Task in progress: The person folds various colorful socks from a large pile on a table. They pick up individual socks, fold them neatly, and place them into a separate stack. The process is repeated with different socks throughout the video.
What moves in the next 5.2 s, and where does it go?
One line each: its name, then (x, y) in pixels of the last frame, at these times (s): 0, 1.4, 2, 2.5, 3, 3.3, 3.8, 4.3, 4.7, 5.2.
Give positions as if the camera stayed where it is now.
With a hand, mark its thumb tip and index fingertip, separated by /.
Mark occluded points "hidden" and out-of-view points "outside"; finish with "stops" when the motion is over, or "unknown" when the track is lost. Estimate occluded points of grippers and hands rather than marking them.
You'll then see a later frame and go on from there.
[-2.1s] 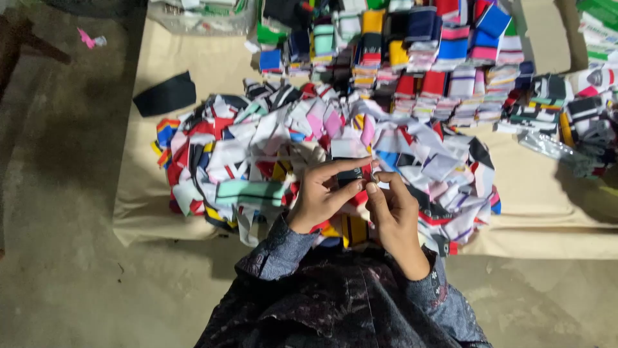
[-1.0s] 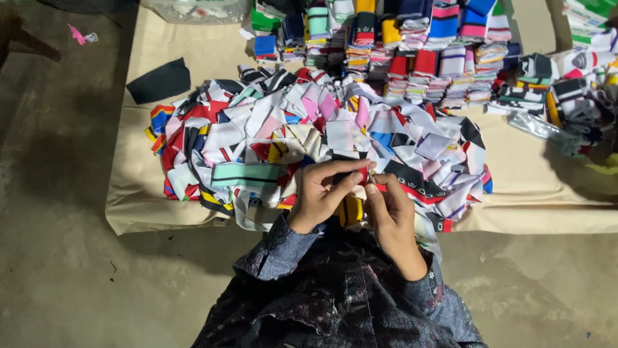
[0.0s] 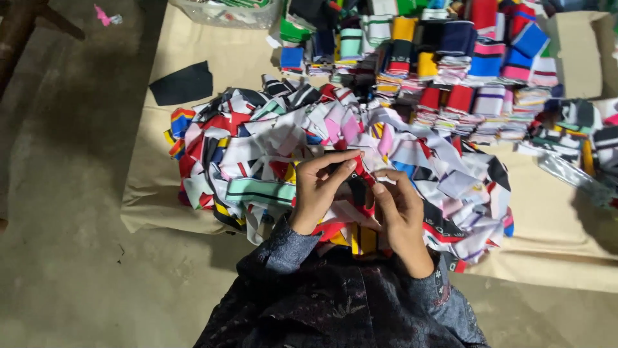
black and red patterned sock: (359, 182) (360, 170) stops
left hand: (356, 162)/(358, 150) (363, 152)/(369, 143) (368, 154)/(371, 142) (372, 160)/(372, 146) (369, 164)/(369, 149) (369, 167)/(369, 150) (372, 171)/(372, 153) (371, 161)/(377, 148) (371, 164)/(372, 149) (371, 171)/(372, 153)
right hand: (379, 186)/(373, 177) (385, 175)/(380, 165) (376, 173)/(371, 165) (376, 175)/(373, 168) stops

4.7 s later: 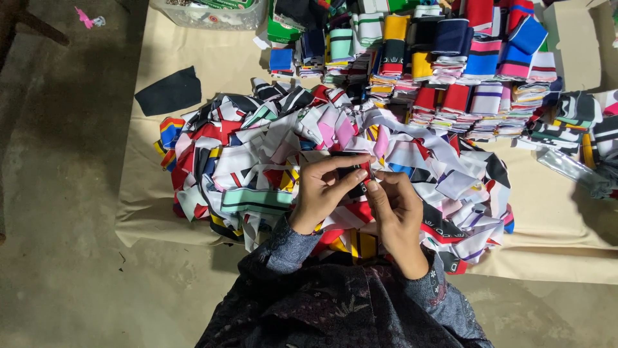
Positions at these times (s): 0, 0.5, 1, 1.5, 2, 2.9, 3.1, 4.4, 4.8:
left hand: (367, 171)/(368, 156) (368, 178)/(368, 159) (373, 178)/(372, 157) (361, 164)/(366, 152) (359, 164)/(360, 149) (366, 176)/(369, 155) (363, 178)/(366, 157) (370, 184)/(374, 159) (372, 183)/(376, 158)

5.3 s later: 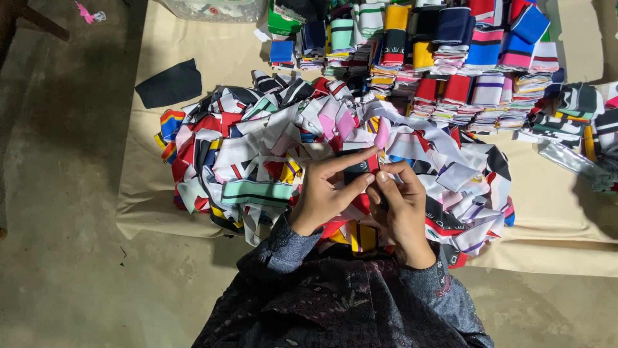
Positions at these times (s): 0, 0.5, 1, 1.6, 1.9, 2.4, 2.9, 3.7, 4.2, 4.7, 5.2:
left hand: (373, 178)/(376, 149) (361, 161)/(367, 147) (365, 160)/(367, 146) (370, 164)/(370, 145) (371, 166)/(370, 144) (374, 169)/(375, 148) (368, 167)/(370, 150) (373, 167)/(374, 143) (376, 172)/(377, 143) (375, 167)/(381, 147) (372, 164)/(379, 145)

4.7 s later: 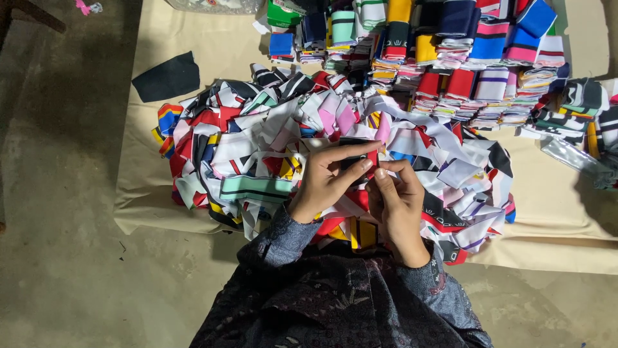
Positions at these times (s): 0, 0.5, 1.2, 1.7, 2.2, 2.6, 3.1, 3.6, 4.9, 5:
black and red patterned sock: (360, 162) (359, 164) (354, 166) (343, 164) (340, 171) (339, 169) (346, 168) (346, 168) (343, 167) (339, 167)
left hand: (376, 163)/(382, 142) (373, 160)/(381, 140) (347, 140)/(358, 131) (335, 142)/(345, 135) (336, 158)/(342, 149) (337, 148)/(341, 137) (335, 148)/(342, 142) stops
right hand: (382, 171)/(377, 168) (380, 172)/(375, 169) (380, 173)/(379, 167) (362, 169)/(359, 166) (364, 169)/(357, 168) (361, 169)/(361, 173) (376, 141)/(372, 143) (372, 147)/(371, 148) (368, 149)/(368, 149) (365, 157)/(368, 157)

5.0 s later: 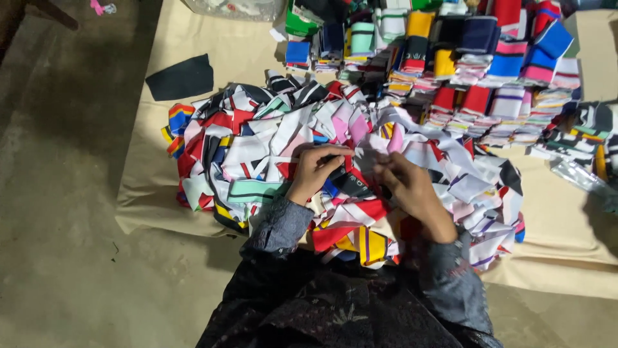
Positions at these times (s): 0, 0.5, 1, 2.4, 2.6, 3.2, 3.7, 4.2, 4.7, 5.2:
black and red patterned sock: (349, 178) (344, 156) (348, 149) stops
left hand: (344, 156)/(353, 152) (340, 113)/(345, 107) (343, 105)/(348, 98) (348, 109)/(348, 99) (347, 108)/(348, 97) (351, 115)/(350, 102) (353, 116)/(351, 102) (352, 119)/(349, 104) (352, 121)/(348, 102) (355, 120)/(351, 98)
right hand: (374, 170)/(376, 170) (367, 118)/(365, 117) (362, 122)/(360, 123) stops

